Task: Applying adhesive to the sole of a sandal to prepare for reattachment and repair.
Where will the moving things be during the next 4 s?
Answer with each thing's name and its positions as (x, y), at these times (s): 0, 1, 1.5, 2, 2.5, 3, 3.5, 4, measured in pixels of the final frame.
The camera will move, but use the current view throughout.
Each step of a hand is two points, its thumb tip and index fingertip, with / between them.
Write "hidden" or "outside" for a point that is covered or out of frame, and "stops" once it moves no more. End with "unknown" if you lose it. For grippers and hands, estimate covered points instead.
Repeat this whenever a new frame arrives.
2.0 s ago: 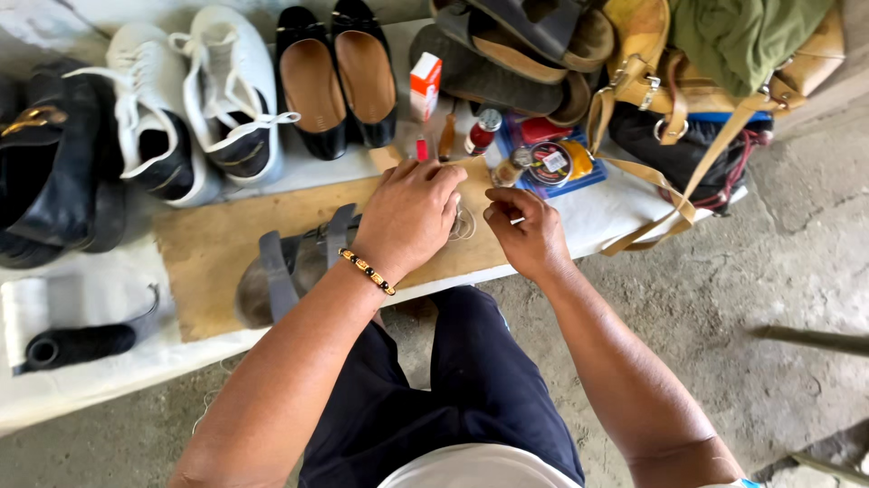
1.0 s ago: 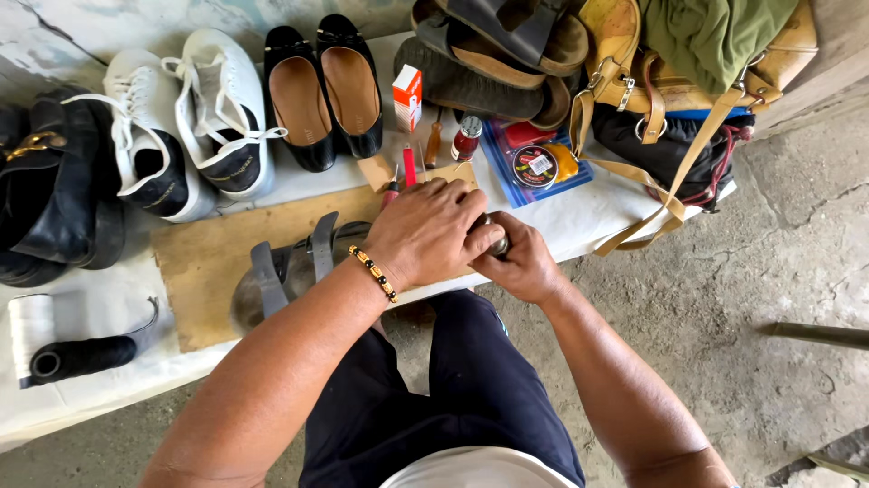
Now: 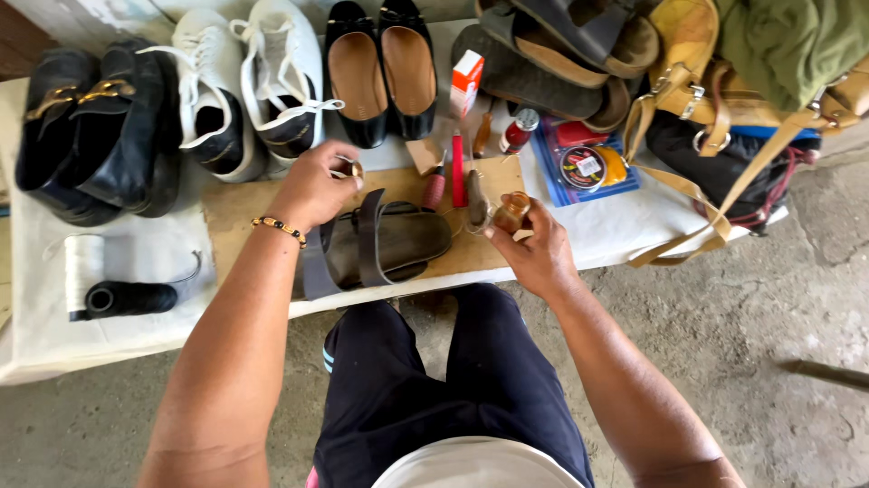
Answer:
small amber glass glue bottle: (511, 213) (501, 186) stops
screwdriver with amber handle: (483, 130) (483, 130) (488, 120) (476, 120) (441, 146) (457, 238) (432, 260) (426, 262)
left hand: (359, 184)/(358, 158) (475, 152)/(468, 147) (478, 138)/(478, 151) (473, 140)/(460, 144) (425, 180)/(410, 183) (446, 300)/(443, 282) (391, 289)/(377, 270) (365, 311)/(349, 282)
right hand: (486, 229)/(506, 203) (494, 206)/(514, 167) (497, 207)/(513, 170) (492, 211)/(509, 172) (504, 227)/(523, 189) (441, 259)/(439, 243) (438, 265)/(435, 249) (426, 278)/(430, 254)

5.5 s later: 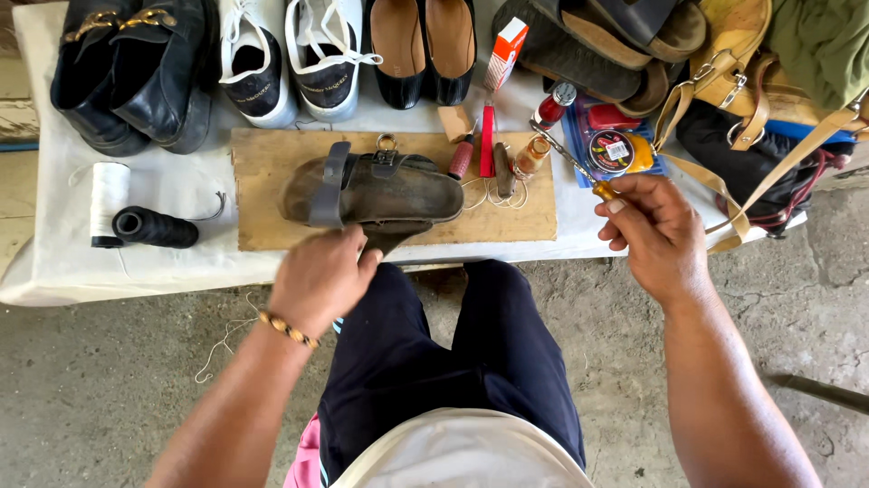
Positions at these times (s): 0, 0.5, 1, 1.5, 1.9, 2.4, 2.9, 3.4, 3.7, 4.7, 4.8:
small amber glass glue bottle: (531, 156) (531, 156) (533, 156) (540, 181) (563, 187) (586, 183) (581, 190) stops
screwdriver with amber handle: (592, 182) (587, 182) (604, 176) (633, 179) (632, 188) (635, 193) (563, 216) (536, 224) (533, 220) (470, 327) (472, 328)
dark sandal with grey straps: (373, 192) (378, 188) (370, 192) (370, 192) (370, 192) (370, 192) (373, 186) (375, 179) (386, 218) (437, 330) (436, 336)
left hand: (372, 260)/(356, 255) (386, 234)/(373, 214) (511, 193)/(510, 141) (547, 188)/(546, 174) (568, 200)/(566, 175) (579, 197)/(577, 175) (387, 230)/(387, 220) (369, 213)/(367, 215) (364, 241)/(365, 242) (462, 345)/(444, 350) (456, 356)/(445, 361)
right hand: (612, 203)/(611, 189) (607, 204)/(606, 188) (625, 204)/(625, 187) (659, 213)/(659, 195) (656, 222)/(656, 205) (654, 224)/(656, 206) (586, 244)/(583, 226) (561, 251)/(558, 231) (559, 249)/(556, 229) (484, 365)/(483, 342) (484, 363)/(484, 340)

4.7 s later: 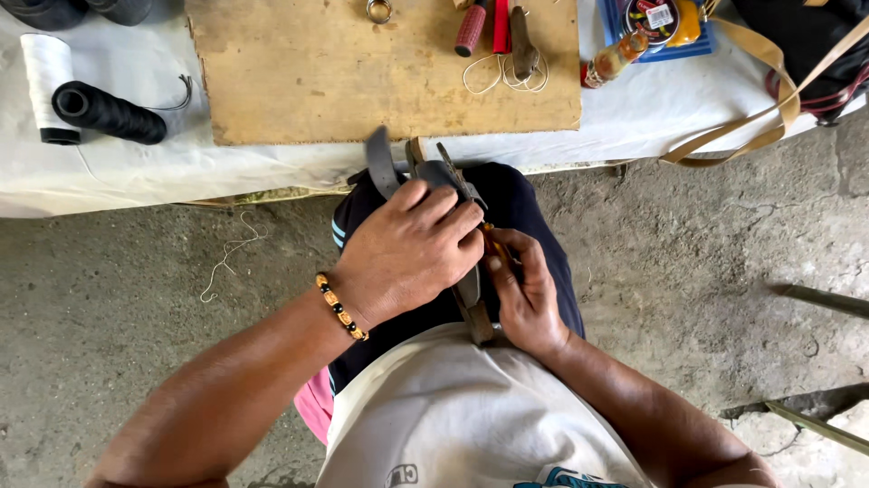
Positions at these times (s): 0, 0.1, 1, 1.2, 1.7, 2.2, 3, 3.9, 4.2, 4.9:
screwdriver with amber handle: (481, 220) (483, 221) (613, 170) (700, 117) (723, 9) (672, 21) (687, 22) (765, 42) (808, 51) (743, 62)
dark sandal with grey straps: (445, 217) (444, 224) (453, 242) (460, 241) (464, 241) (465, 241) (466, 242) (467, 241) stops
left hand: (475, 230)/(454, 237) (468, 242)/(455, 250) (448, 253)/(426, 216) (461, 254)/(436, 212) (460, 253)/(440, 210) (459, 252)/(440, 210) (459, 252)/(439, 211) (458, 246)/(438, 207) (462, 244)/(443, 206) (462, 240)/(446, 203)
right hand: (496, 259)/(495, 235) (496, 257)/(495, 234) (643, 207)/(659, 183) (739, 130)/(750, 119) outside (659, 15)/(678, 13) (681, 10)/(690, 13) (824, 33)/(829, 27) (848, 54)/(865, 52) (799, 64)/(807, 60)

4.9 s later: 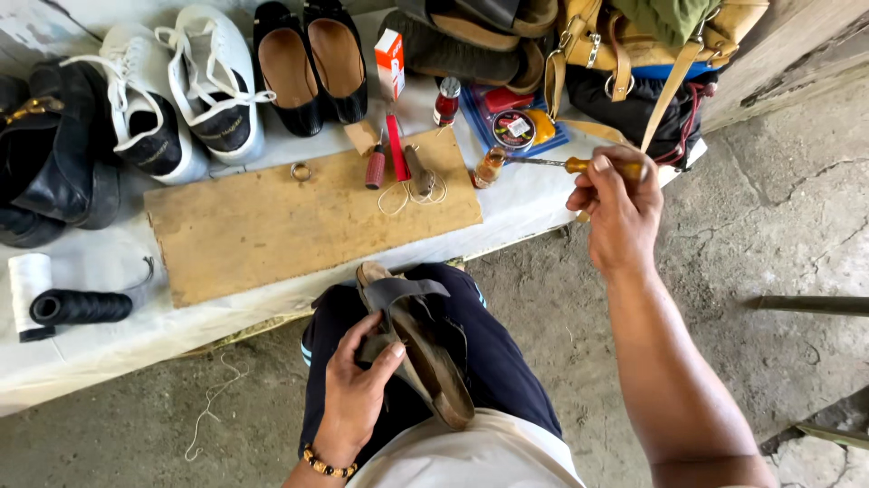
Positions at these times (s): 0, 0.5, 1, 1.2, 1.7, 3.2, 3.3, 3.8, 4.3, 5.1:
screwdriver with amber handle: (565, 164) (590, 159) (579, 167) (577, 162) (593, 163) (517, 342) (517, 343) (523, 344) (506, 328) (523, 325)
dark sandal with grey straps: (415, 342) (422, 328) (418, 334) (421, 335) (413, 319) (433, 297) stops
left hand: (399, 345)/(383, 314) (403, 344)/(392, 312) (409, 350)/(389, 346) (406, 353)/(390, 344) (412, 341)/(399, 341) (442, 325)/(429, 322) stops
right hand: (600, 159)/(606, 155) (624, 163)/(627, 154) (621, 170)/(616, 166) (617, 166)/(617, 159) (642, 174)/(628, 160) (533, 352)/(532, 332) (532, 353)/(529, 335) (532, 352)/(523, 334) (514, 332)/(505, 317) (532, 330)/(518, 317)

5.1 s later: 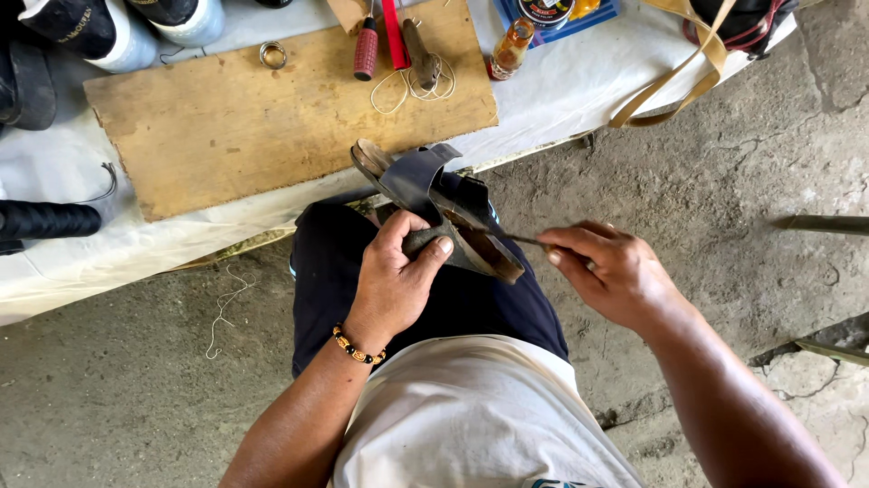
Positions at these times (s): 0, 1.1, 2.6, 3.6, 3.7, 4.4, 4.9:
screwdriver with amber handle: (540, 244) (540, 260) (463, 154) (614, 4) outside (557, 8) (527, 29)
dark sandal with grey straps: (437, 209) (438, 206) (343, 108) (351, 100) stops
left hand: (446, 243)/(432, 241) (450, 239)/(435, 239) (352, 117)/(338, 126) (350, 120)/(332, 132) stops
right hand: (550, 249)/(535, 235) (557, 268)/(543, 252) (475, 160)/(460, 144) (645, 12)/outside outside outside/(594, 15) (564, 8)/(544, 34)

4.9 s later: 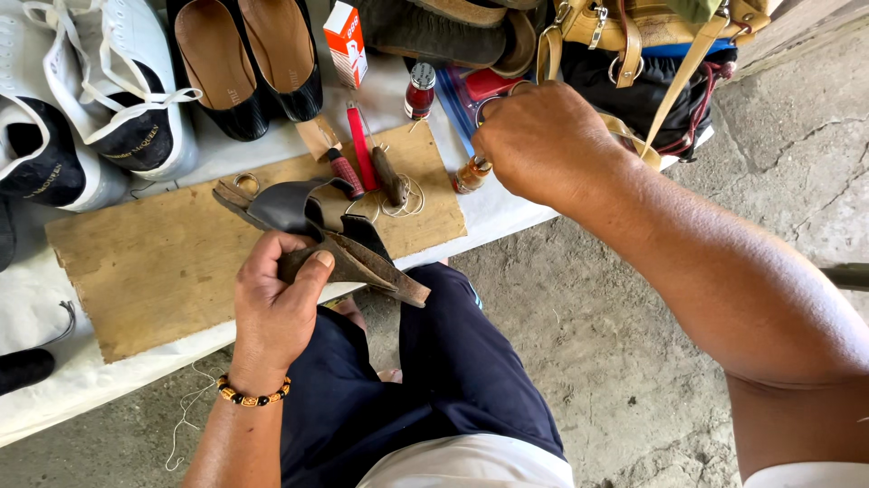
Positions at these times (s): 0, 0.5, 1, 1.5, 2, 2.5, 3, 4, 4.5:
screwdriver with amber handle: (483, 161) (493, 157) (567, 152) (609, 164) (515, 241) (463, 264) (459, 257) (413, 218) (435, 232)
left hand: (323, 257)/(307, 271) (323, 257)/(308, 271) (322, 254)/(304, 270) (320, 256)/(303, 270) (323, 253)/(313, 255) (322, 255)/(310, 256) (322, 258)/(312, 256) (326, 259)/(314, 255) (332, 260)/(320, 258)
right hand: (515, 147)/(499, 164) (519, 142)/(512, 163) (592, 159)/(568, 142) (595, 166)/(587, 154) (538, 249)/(519, 228) (475, 275)/(471, 251) (474, 258)/(461, 242) (425, 218)/(414, 206) (449, 235)/(438, 222)

